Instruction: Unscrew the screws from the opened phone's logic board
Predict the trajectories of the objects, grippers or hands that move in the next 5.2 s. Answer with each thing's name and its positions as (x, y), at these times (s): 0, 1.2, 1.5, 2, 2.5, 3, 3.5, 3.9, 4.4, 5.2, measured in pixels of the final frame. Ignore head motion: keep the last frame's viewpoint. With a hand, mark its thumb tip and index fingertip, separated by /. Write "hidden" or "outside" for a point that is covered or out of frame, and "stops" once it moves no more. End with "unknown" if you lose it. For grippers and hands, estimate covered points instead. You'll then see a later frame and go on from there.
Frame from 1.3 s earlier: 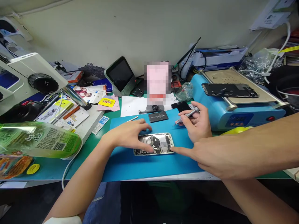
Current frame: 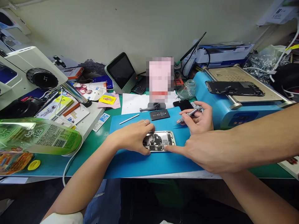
gray precision screwdriver: (191, 114) (190, 115) (190, 114) (190, 114) (190, 114) (189, 114) (189, 114) (189, 114) (189, 114) (191, 108)
right hand: (182, 113)/(192, 103) (180, 112)/(193, 102) (180, 112)/(192, 103) (181, 114)/(190, 103) (180, 113)/(191, 102) (180, 113)/(191, 102) (179, 115)/(190, 103) (180, 115)/(190, 104) (179, 114)/(188, 103) (190, 99)/(184, 104)

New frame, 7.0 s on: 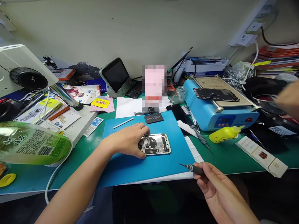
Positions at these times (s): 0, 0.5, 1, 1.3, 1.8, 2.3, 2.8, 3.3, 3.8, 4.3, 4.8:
gray precision screwdriver: (198, 170) (189, 165) (186, 166) (185, 167) (185, 166) (185, 167) (184, 166) (185, 167) stops
right hand: (200, 162)/(196, 161) (192, 166)/(186, 157) (190, 171)/(184, 160) (190, 171)/(182, 161) (189, 169)/(182, 160) (189, 171)/(183, 160) (188, 171)/(183, 159) (189, 173)/(184, 161) (188, 172)/(182, 163) (190, 171)/(184, 167) (190, 171)/(184, 169)

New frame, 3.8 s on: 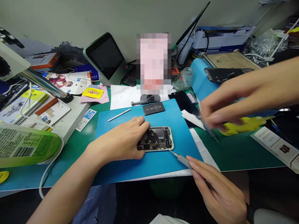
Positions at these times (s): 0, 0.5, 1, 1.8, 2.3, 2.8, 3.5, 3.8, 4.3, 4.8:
gray precision screwdriver: (189, 165) (190, 167) (190, 166) (190, 167) (195, 165) (196, 166) (185, 108) (179, 94) (168, 118) (165, 111)
left hand: (140, 147)/(145, 137) (140, 147)/(144, 136) (140, 147)/(143, 137) (141, 148)/(143, 136) (142, 147)/(144, 135) (142, 148)/(144, 135) (143, 145)/(145, 131) (143, 145)/(147, 129) (161, 126)/(163, 119) (161, 122)/(152, 125)
right hand: (193, 169)/(187, 161) (196, 168)/(189, 165) (195, 168)/(188, 166) (193, 167)/(188, 160) (200, 165)/(202, 159) (200, 163)/(205, 155) (182, 105)/(188, 93) (177, 95)/(180, 83) (170, 122)/(171, 110) (164, 122)/(166, 96)

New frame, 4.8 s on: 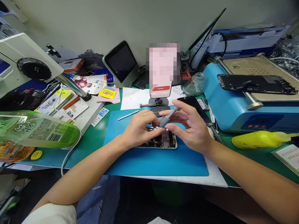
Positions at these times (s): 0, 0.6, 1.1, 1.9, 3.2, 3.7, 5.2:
gray precision screwdriver: (169, 116) (173, 113) (183, 110) (179, 115) (178, 115) stops
left hand: (166, 126)/(156, 128) (164, 126)/(159, 130) (161, 142)/(162, 124) (157, 149)/(161, 129) stops
right hand: (167, 126)/(171, 102) (171, 119)/(175, 97) (181, 116)/(182, 95) (177, 120)/(174, 102) (176, 120)/(174, 101) (177, 123)/(172, 105) (176, 123)/(173, 105)

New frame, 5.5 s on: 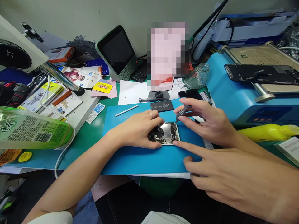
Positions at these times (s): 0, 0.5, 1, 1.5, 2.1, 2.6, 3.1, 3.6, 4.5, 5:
right hand: (180, 119)/(177, 99) (180, 118)/(178, 98) (180, 119)/(178, 98) (180, 122)/(178, 104) (180, 120)/(175, 107) (180, 120)/(176, 106) (180, 119)/(175, 104) (180, 119)/(173, 107) (182, 119)/(174, 105) (179, 120)/(176, 102)

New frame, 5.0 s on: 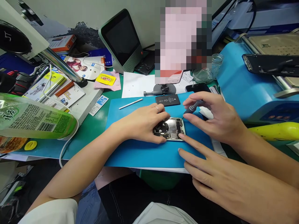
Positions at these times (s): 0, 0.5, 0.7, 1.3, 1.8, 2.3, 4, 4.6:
right hand: (187, 115)/(188, 95) (191, 113)/(188, 93) (189, 112)/(189, 92) (189, 112)/(189, 91) (187, 112)/(189, 91) (190, 110)/(194, 88) unknown

